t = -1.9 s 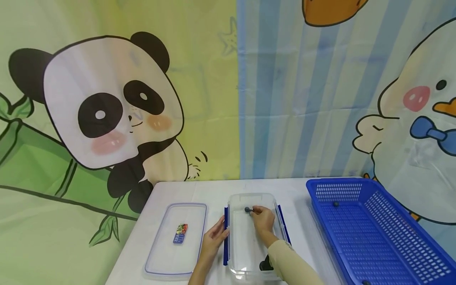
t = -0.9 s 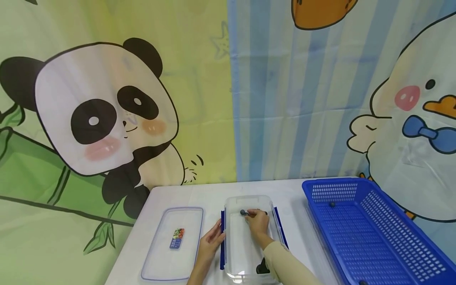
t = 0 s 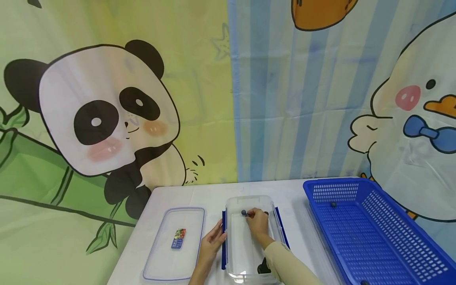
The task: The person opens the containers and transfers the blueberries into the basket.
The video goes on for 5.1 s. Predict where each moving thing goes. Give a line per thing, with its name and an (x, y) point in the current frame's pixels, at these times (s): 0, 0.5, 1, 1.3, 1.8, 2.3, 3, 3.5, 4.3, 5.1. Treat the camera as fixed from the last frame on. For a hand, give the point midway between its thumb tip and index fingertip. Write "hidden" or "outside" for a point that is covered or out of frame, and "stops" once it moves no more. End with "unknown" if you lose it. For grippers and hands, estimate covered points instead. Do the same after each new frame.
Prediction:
blue plastic basket: (372, 234) (372, 234) (372, 234) (372, 234) (372, 234) (372, 234) (355, 232) (356, 234) (357, 234) (365, 228)
blueberry: hidden (241, 207) (291, 177) (343, 190) (347, 209) (345, 219) (331, 208) stops
right hand: (246, 217) (240, 207) (291, 179) (342, 190) (349, 211) (345, 213) (272, 194) (292, 199) (305, 265) (340, 279)

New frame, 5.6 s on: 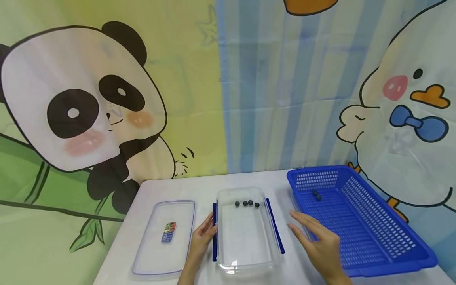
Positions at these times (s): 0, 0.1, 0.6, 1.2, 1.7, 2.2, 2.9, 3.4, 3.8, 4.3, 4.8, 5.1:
blueberry: (237, 203) (237, 203) (237, 203) (237, 203) (237, 203) (237, 205) (236, 206) (234, 202) (232, 189) (278, 184) (325, 204) (326, 216)
right hand: (289, 223) (268, 211) (228, 198) (231, 201) (231, 202) (232, 205) (232, 207) (229, 203) (228, 189) (276, 185) (323, 205) (327, 217)

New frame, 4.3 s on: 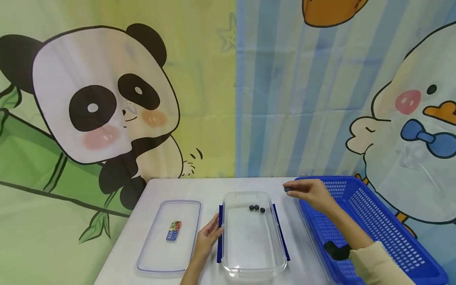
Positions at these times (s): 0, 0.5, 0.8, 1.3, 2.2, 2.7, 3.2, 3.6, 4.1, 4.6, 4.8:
blueberry: (287, 189) (333, 212) (334, 225) (334, 238) hidden hidden hidden hidden hidden hidden hidden
right hand: (286, 190) (331, 213) (334, 226) (335, 237) (314, 196) (250, 199) (233, 190) (249, 200) (251, 208) stops

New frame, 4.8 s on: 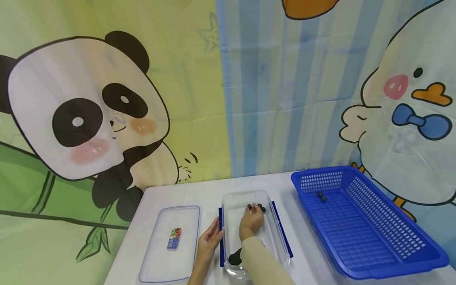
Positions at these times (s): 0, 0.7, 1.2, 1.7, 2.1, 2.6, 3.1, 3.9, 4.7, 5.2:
blueberry: (249, 207) (249, 207) (249, 207) (250, 205) (251, 193) (264, 173) (309, 185) (333, 207) (334, 223) (332, 229)
right hand: (249, 208) (247, 208) (247, 208) (249, 206) (250, 193) (262, 173) (308, 187) (331, 207) (335, 223) (325, 201)

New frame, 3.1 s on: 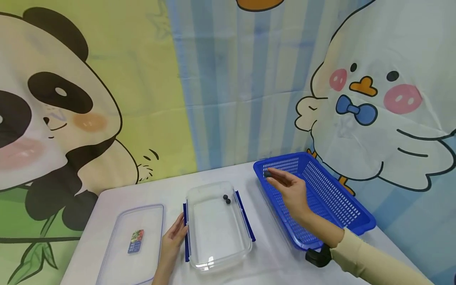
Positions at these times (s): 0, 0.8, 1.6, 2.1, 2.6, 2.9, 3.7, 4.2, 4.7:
blueberry: (267, 173) (290, 191) (292, 206) (290, 212) stops
left hand: (182, 222) (180, 223) (183, 223) (184, 223) (184, 223) (184, 223) (176, 211) (221, 183) (226, 204)
right hand: (267, 175) (289, 192) (293, 206) (284, 187) (247, 184) (239, 217) (236, 241) stops

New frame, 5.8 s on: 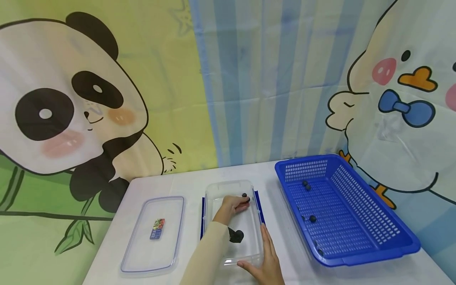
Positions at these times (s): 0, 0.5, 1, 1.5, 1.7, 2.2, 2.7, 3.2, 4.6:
blueberry: (248, 199) (253, 187) (293, 186) (304, 192) (292, 198) (292, 198) (292, 198) (292, 198) hidden
left hand: (247, 200) (251, 187) (292, 186) (302, 192) (295, 191) (244, 192) (237, 198) (242, 197) unknown

